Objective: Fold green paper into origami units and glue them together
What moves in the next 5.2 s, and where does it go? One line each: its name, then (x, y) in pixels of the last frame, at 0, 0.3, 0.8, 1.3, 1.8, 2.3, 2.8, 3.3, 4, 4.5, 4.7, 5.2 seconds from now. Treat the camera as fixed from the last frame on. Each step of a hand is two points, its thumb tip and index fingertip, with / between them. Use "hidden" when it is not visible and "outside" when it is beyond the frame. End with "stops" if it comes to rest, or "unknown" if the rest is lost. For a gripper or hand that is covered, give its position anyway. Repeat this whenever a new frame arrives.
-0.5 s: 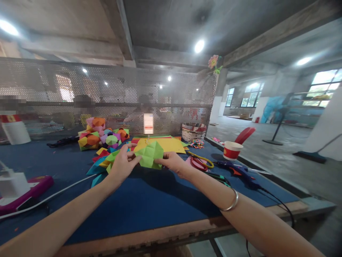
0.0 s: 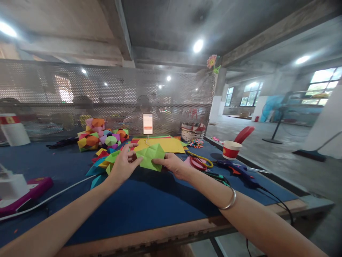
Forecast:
left hand: (144, 153)/(141, 149) (147, 155)/(142, 147) (147, 157)/(145, 157) (147, 158)/(146, 156) (147, 160)/(146, 157) (150, 167)/(152, 164) (149, 164)/(147, 163) (149, 165)/(148, 158) (148, 161)/(147, 156) (145, 159)/(143, 157) stops

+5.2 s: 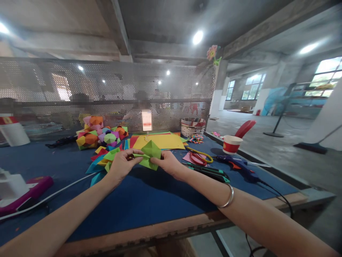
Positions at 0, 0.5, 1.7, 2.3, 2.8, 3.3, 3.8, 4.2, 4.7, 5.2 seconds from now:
green origami paper: (150, 155) (150, 155) (151, 156) (148, 159) (149, 164) (148, 163) (149, 155) (146, 158) (143, 166) (143, 162)
left hand: (142, 155)/(141, 154) (143, 154)/(141, 156) (141, 151)/(139, 152) (143, 152)/(140, 155) (146, 155)/(144, 151) (145, 159)/(142, 163) (145, 158)/(144, 158) (149, 161)/(147, 162) (146, 157)/(144, 158) (144, 154)/(143, 154)
right hand: (149, 160)/(145, 161) (148, 160)/(146, 158) (147, 160)/(147, 162) (148, 163)/(154, 168) (149, 167)/(154, 170) (148, 162)/(149, 160) (144, 158)/(146, 161) (146, 159)/(149, 163) (149, 164)/(149, 167) (141, 170)/(147, 171)

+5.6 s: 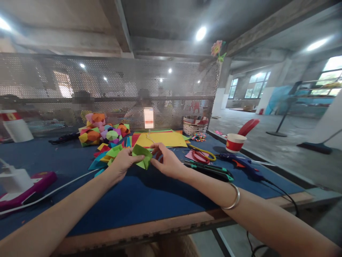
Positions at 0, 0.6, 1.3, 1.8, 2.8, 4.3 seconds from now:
green origami paper: (143, 156) (142, 156) (149, 155) (146, 159) (148, 155) (150, 152)
left hand: (146, 152)/(146, 153) (149, 154)/(149, 156) (151, 155)/(152, 157) (150, 153)/(149, 153) (151, 159)/(147, 164) (148, 157)/(144, 161)
right hand: (151, 161)/(147, 150) (148, 160)/(148, 161) (153, 158)/(150, 150) (150, 162)/(154, 169) (153, 157)/(156, 164) (150, 155)/(153, 158)

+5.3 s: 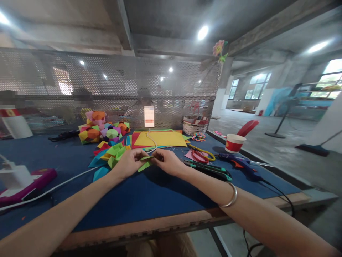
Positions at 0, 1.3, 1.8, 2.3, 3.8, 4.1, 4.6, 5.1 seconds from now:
left hand: (153, 158)/(150, 159) (144, 148)/(142, 147) (148, 154)/(146, 153) (146, 152)/(144, 150) (148, 157)/(146, 158) (148, 156)/(146, 157) unknown

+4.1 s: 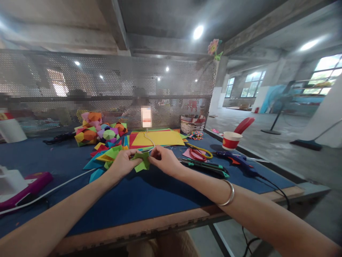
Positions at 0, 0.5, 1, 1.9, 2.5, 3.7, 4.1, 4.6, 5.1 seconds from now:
right hand: (148, 159)/(152, 159) (149, 159)/(150, 159) (147, 156)/(148, 157) (150, 159)/(145, 162) (146, 157)/(146, 159) (146, 158)/(148, 160) (143, 160)/(147, 162) (152, 157)/(151, 158) (150, 157)/(146, 157)

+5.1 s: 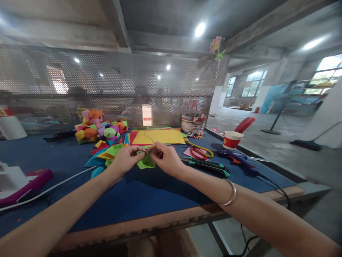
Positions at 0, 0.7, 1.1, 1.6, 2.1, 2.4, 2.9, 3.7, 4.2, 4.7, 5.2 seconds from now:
green origami paper: (146, 158) (145, 157) (144, 158) (147, 166) (148, 161) (145, 152) (146, 158) (146, 155) (146, 161) (147, 166) (148, 164)
left hand: (147, 150)/(145, 154) (146, 151)/(146, 154) (147, 152)/(144, 155) (152, 159)/(144, 162) (149, 153)/(142, 159) (143, 148)/(139, 152) (147, 151)/(145, 154) (147, 150)/(146, 154) (148, 152)/(144, 155) (152, 156)/(143, 162) (150, 155)/(144, 161)
right hand: (151, 155)/(147, 155) (152, 156)/(144, 159) (148, 154)/(146, 156) (151, 162)/(152, 165) (147, 156)/(149, 157) (148, 154)/(152, 155) (151, 155)/(150, 155) (153, 156)/(145, 158) (148, 155)/(148, 158) (151, 160)/(151, 162) (152, 158)/(151, 160)

